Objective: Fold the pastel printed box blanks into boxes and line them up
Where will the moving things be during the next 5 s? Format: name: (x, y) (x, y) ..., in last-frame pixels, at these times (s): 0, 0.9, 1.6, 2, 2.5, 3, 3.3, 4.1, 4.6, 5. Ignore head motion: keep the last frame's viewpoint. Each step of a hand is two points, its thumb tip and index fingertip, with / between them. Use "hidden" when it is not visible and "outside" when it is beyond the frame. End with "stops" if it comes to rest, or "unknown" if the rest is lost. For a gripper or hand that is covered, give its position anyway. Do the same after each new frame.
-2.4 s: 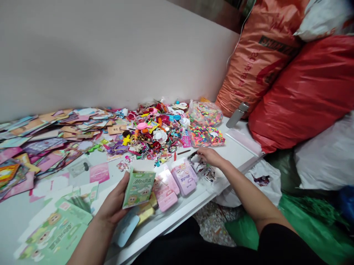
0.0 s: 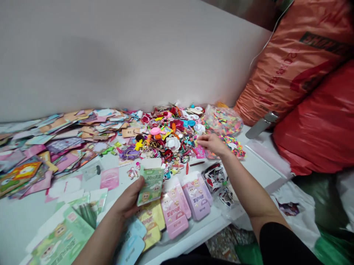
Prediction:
green printed box: (150, 185) hidden (48, 234) (63, 226) (87, 224) (66, 224) (72, 217) (87, 228) (119, 187) (126, 185)
small pink trinket: hidden hidden (129, 179) (119, 182) hidden hidden hidden hidden hidden hidden
right hand: (196, 143)/(196, 146) (150, 164)/(148, 167) (134, 181)/(131, 176) (123, 173)/(123, 171) (85, 206)/(81, 211) (76, 223)/(86, 210) (79, 224)/(82, 217) (89, 224)/(92, 207) (122, 189)/(122, 183) (129, 179)/(128, 179)

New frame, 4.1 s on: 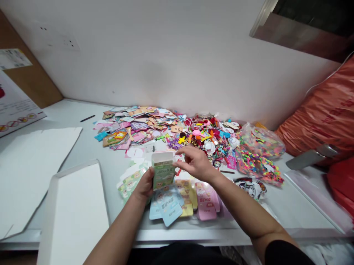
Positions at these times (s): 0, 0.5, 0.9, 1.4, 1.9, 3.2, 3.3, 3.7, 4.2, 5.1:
green printed box: (163, 173) (173, 161) (174, 162) (175, 162) (173, 163) (173, 162) (172, 162) (171, 162) (176, 160) (60, 181)
left hand: (154, 168)/(170, 168) (171, 158)/(172, 157) (173, 158)/(173, 156) (171, 157)/(172, 155) (168, 161)/(172, 160) (168, 162)/(171, 157) (168, 162)/(171, 157) (169, 161)/(172, 158) (174, 154)/(177, 150) (64, 173)/(57, 169)
right hand: (172, 168)/(172, 160) (175, 162)/(174, 159) (178, 158)/(175, 159) (176, 157)/(172, 156) (178, 162)/(174, 157) (175, 159)/(176, 161) (175, 159)/(176, 161) (175, 163)/(173, 160) (179, 157)/(177, 147) (158, 173)/(154, 166)

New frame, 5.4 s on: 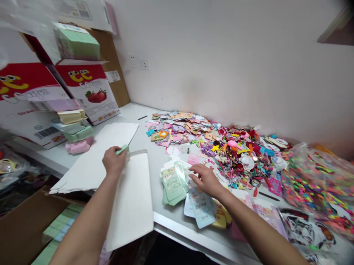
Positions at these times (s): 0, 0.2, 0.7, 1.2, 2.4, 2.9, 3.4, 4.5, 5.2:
green printed box: (124, 153) (127, 153) (121, 157) (135, 147) (142, 142) stops
green printed box: (173, 183) (173, 183) (173, 183) (173, 183) (199, 156) (214, 156) (213, 165) (212, 168) (222, 156)
shallow white cardboard tray: (132, 199) (132, 199) (132, 194) (137, 181) (144, 168) stops
left hand: (125, 152)/(122, 149) (127, 150)/(124, 152) (126, 157)/(114, 154) (137, 152)/(129, 145) (202, 162)/(204, 151) (210, 147)/(209, 149) (211, 159)/(211, 158) (207, 164)/(209, 165) (217, 145)/(216, 144)
right hand: (190, 175)/(188, 171) (186, 175)/(184, 172) (181, 178)/(178, 176) (186, 181)/(183, 179) (197, 171)/(199, 154) (217, 159)/(216, 161) (216, 162)/(214, 162) (212, 166)/(209, 165) (219, 168)/(222, 151)

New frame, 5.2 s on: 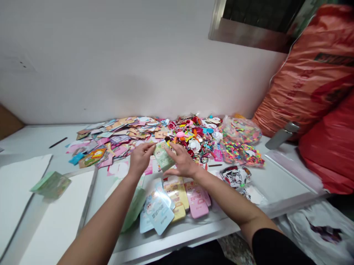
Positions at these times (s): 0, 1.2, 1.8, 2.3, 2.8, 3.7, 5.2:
green printed box: (164, 156) (118, 165) (148, 163) (182, 167) (187, 171) (191, 169) (183, 165)
pink card packet: hidden (145, 167) (162, 148) (189, 159) hidden hidden hidden
left hand: (156, 148)/(157, 146) (127, 167)/(116, 153) (152, 167)/(145, 152) (185, 173)/(183, 157) (193, 177)/(187, 159) (195, 177)/(193, 158) (188, 171)/(182, 155)
right hand: (166, 169)/(164, 151) (150, 175)/(149, 165) (171, 146)/(169, 145) (187, 166)/(183, 166) (234, 184)/(227, 180) (200, 161)/(197, 160) (226, 146)/(227, 147)

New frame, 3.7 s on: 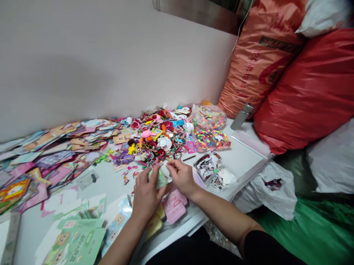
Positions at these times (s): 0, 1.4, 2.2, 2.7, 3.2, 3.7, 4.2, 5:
green printed box: (160, 177) (150, 174) (95, 184) (86, 189) (76, 193) (79, 197) (84, 194) (118, 181)
left hand: (166, 183)/(161, 164) (158, 179)/(148, 163) (109, 187)/(91, 174) unknown
right hand: (168, 166)/(165, 166) (196, 140)/(197, 140) (136, 158)/(135, 159) (126, 172)/(124, 173) (131, 171)/(128, 172) (137, 173)/(134, 175) (134, 184)/(134, 182) (148, 141)/(149, 142)

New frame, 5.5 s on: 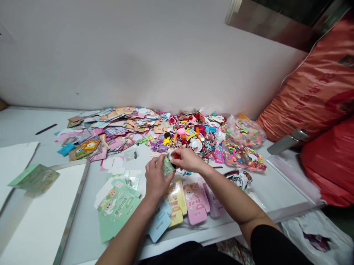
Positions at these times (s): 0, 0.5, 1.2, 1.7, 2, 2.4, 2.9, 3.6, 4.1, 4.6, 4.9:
green printed box: (168, 165) (171, 169) (167, 164) (161, 165) (161, 167) (162, 165) (161, 165) (162, 157) (160, 176) (157, 175) (135, 172)
left hand: (173, 170)/(166, 155) (175, 173)/(168, 158) (159, 163)/(160, 159) (159, 163)/(158, 161) (162, 165)/(161, 161) (160, 162)/(163, 158) (158, 163)/(160, 162) (155, 153)/(154, 149) (152, 171)/(152, 161) (153, 179)/(152, 163) (116, 177)/(115, 165)
right hand: (172, 160)/(171, 161) (173, 162)/(171, 162) (171, 166)/(167, 162) (166, 164)/(163, 163) (166, 162)/(162, 158) (164, 159)/(160, 157) (164, 161)/(160, 158) (157, 170)/(168, 145) (158, 189)/(164, 159) (155, 188)/(164, 159) (140, 189)/(148, 158)

